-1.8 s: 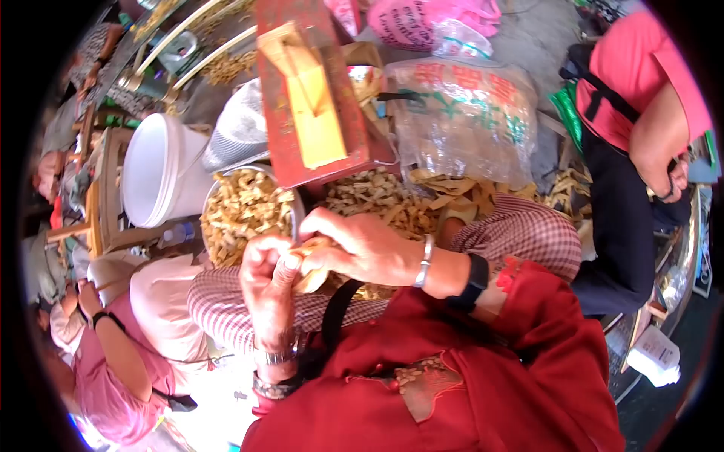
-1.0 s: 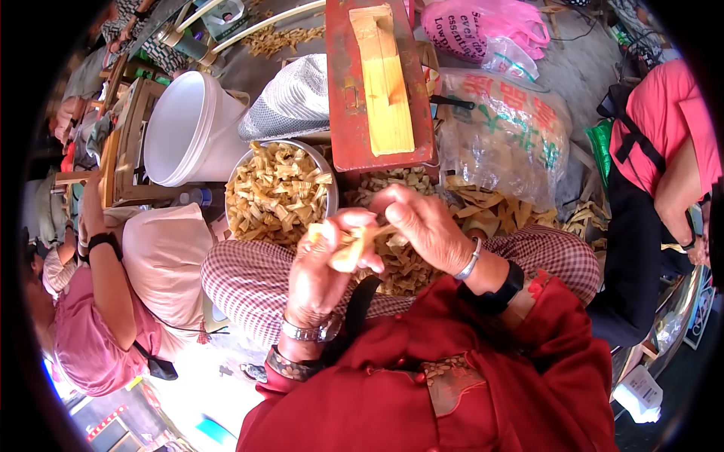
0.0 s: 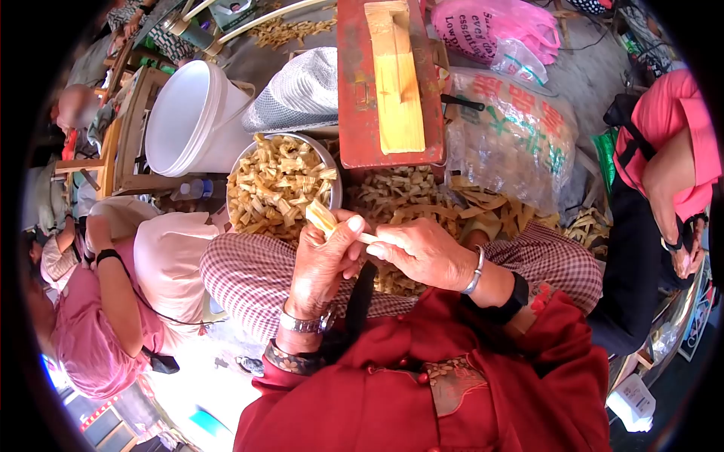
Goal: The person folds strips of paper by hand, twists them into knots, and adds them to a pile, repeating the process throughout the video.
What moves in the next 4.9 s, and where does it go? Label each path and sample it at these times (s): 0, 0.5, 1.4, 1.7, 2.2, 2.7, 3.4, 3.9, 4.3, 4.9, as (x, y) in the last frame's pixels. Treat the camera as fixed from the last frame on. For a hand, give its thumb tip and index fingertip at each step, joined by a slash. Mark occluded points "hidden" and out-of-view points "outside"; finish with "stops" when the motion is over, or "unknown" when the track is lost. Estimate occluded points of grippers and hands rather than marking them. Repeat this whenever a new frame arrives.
tan paper strip: (345, 229) (351, 222) (406, 64) (430, 113) (382, 252) (390, 207) (370, 254) (382, 253) (382, 270) (349, 240)
left hand: (355, 221)/(363, 225) (317, 219)/(322, 214) (369, 51)/(372, 52) (365, 115)/(358, 127) (378, 199)/(406, 208) (378, 226)/(381, 220) (350, 238)/(357, 213) (344, 225)/(382, 215) (362, 224)/(402, 242) (307, 217)/(346, 235)
right hand: (372, 250)/(384, 250) (396, 227)/(411, 230) (468, 73)/(471, 77) (448, 134)/(459, 141) (353, 318)/(366, 309) (390, 206)/(390, 194) (377, 232)/(378, 225) (382, 217)/(384, 197) (418, 198)/(409, 212) (389, 240)/(389, 235)

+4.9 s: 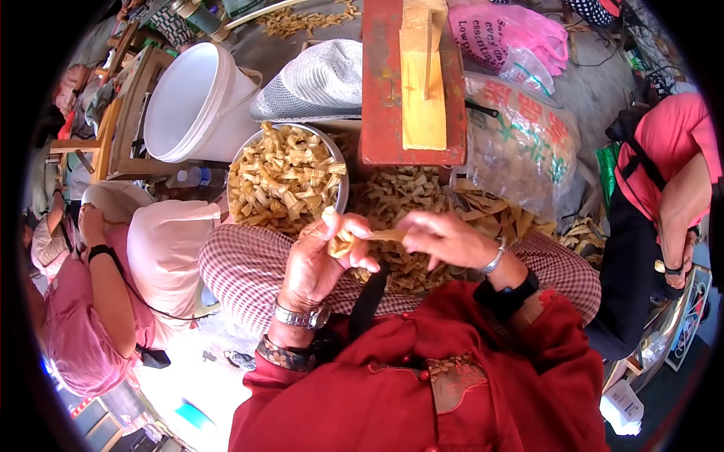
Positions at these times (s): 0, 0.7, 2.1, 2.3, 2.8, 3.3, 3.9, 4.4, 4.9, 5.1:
tan paper strip: (364, 237) (382, 234) (402, 210) (369, 259) (399, 265) (376, 296) (390, 311) (381, 323) (366, 294) (367, 303)
left hand: (326, 212)/(364, 232) (368, 220)/(366, 217) (397, 227)/(396, 218) (397, 240)/(415, 241) (380, 249)/(385, 259) (366, 308)/(364, 307) (398, 331)/(403, 294) (364, 303)/(407, 302) (347, 276)/(384, 285) (325, 278)/(367, 282)
right hand: (405, 239)/(401, 234) (400, 248)/(412, 252) (432, 243)/(427, 246) (394, 287)/(383, 283) (407, 279)/(393, 280) (391, 278)/(397, 286) (403, 288)/(400, 280) (426, 288)/(403, 276) (396, 302)/(392, 304) (401, 315)/(410, 317)

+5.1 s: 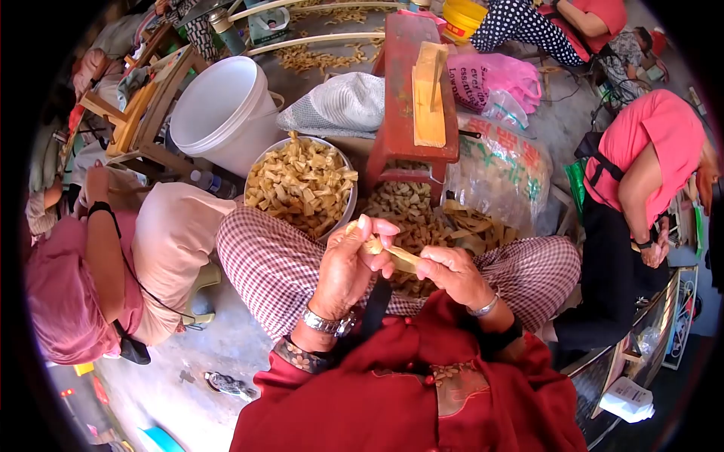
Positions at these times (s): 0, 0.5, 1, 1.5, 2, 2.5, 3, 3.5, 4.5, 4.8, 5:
tan paper strip: (390, 251) (400, 241) (435, 141) (454, 115) (383, 249) (399, 203) (412, 211) (403, 239) (420, 240) (406, 234) (409, 225)
left hand: (361, 218)/(393, 228) (389, 226)/(393, 227) (413, 125)/(415, 131) (414, 95)/(408, 103) (408, 204)/(418, 223) (380, 198)/(394, 213) (405, 221)/(413, 227) (404, 242)/(403, 229) (410, 218)/(431, 216) (376, 200)/(412, 207) (399, 206)/(417, 206)
right hand: (419, 263)/(423, 274) (423, 254)/(430, 261) (465, 151)/(475, 159) (463, 121)/(469, 126) (397, 252)/(405, 245) (417, 228)/(407, 239) (414, 222)/(415, 215) (413, 232)/(408, 241) (441, 230)/(431, 215) (438, 240)/(439, 230) (435, 237)/(437, 234)

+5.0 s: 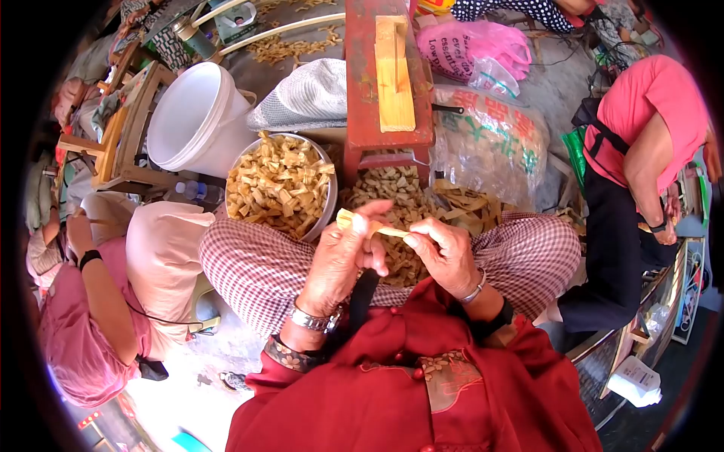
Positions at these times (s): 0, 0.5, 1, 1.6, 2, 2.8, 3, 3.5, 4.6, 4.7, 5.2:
tan paper strip: (379, 227) (374, 225) (400, 76) (447, 91) hidden hidden hidden hidden hidden hidden hidden
long tan paper strip: hidden hidden hidden hidden hidden hidden (448, 200) (462, 233) (427, 232) (427, 233) (382, 259)
small tan paper knot: hidden hidden hidden (352, 119) (353, 186) (366, 193) (369, 197) hidden hidden hidden hidden
left hand: (360, 212)/(387, 205) (350, 214)/(353, 211) (376, 66)/(380, 67) (370, 123)/(368, 125) (367, 189)/(365, 186) (378, 196)/(375, 196) (379, 204)/(375, 205) (413, 218)/(413, 237) (334, 255)/(326, 250) (349, 266)/(339, 261) (382, 266)/(382, 226)
right hand: (409, 237)/(413, 233) (408, 235)/(412, 234) (438, 83)/(445, 83) (455, 94)/(450, 93) (450, 112)/(448, 115) (450, 219)/(452, 218) (451, 218)/(448, 216) (380, 293)/(380, 286) (340, 246)/(336, 239) (340, 263)/(334, 246) (387, 244)/(383, 241)

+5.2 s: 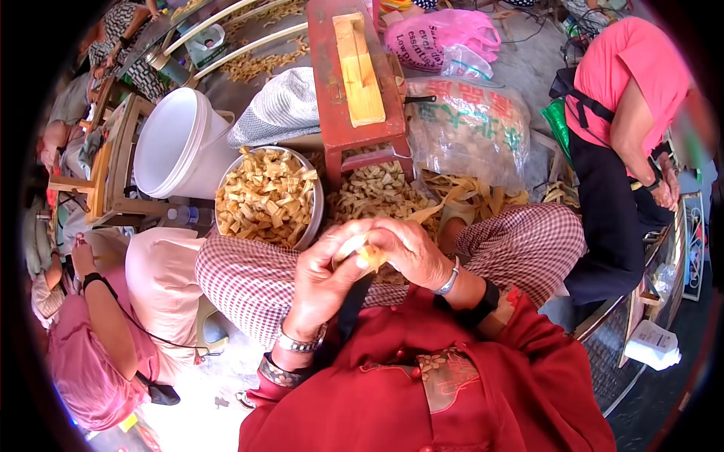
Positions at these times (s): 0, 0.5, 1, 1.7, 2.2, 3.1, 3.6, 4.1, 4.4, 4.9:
long tan paper strip: (369, 253) (370, 256) (344, 226) (331, 214) (352, 91) (422, 214) (418, 215) (438, 223) (388, 251) (381, 238)
left hand: (370, 260)/(364, 220) (343, 226)/(384, 232) (302, 196)/(351, 203) (344, 203)/(349, 207) (318, 85)/(327, 89) (378, 206)/(397, 231) (346, 272)/(349, 268) (372, 270)/(361, 262) (375, 250)/(377, 224) (367, 228)/(390, 217)
right hand: (371, 238)/(368, 236) (387, 218)/(381, 205) (396, 228)/(393, 229) (367, 226)/(376, 228) (391, 90)/(406, 96) (340, 299)/(335, 292) (357, 269)/(361, 260) (370, 265)/(374, 259) (393, 250)/(390, 240) (393, 236)/(392, 215)

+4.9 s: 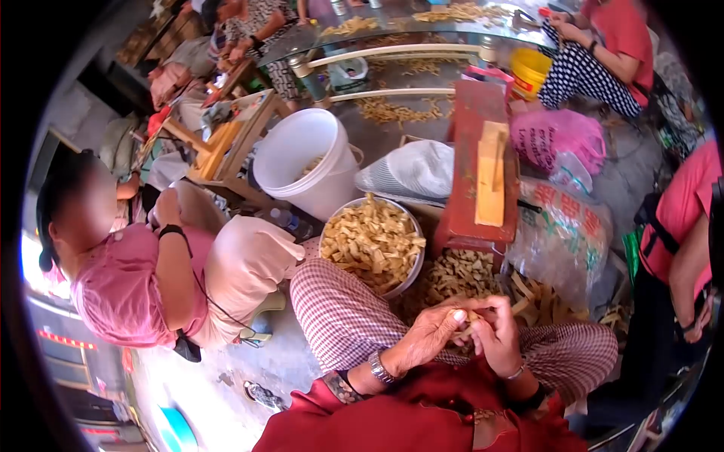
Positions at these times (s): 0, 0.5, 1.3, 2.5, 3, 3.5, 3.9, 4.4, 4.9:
long tan paper strip: (467, 320) (455, 311) (445, 300) (481, 318) (453, 339) (479, 338) (450, 356) (462, 348) (465, 354)
left hand: (464, 311)/(479, 306) (417, 276)/(449, 294) (426, 282)/(428, 288) (471, 320)/(475, 317) (456, 322)/(460, 333) (441, 373)/(438, 363) (450, 348)/(443, 341) (464, 353)/(473, 333) (464, 325)/(489, 327)
right hand: (476, 321)/(481, 304) (491, 324)/(499, 328) (476, 317)/(483, 322) (443, 339)/(451, 340) (433, 376)/(435, 378) (469, 345)/(459, 348) (457, 338)/(461, 338) (478, 336)/(479, 335) (485, 326)/(492, 310)

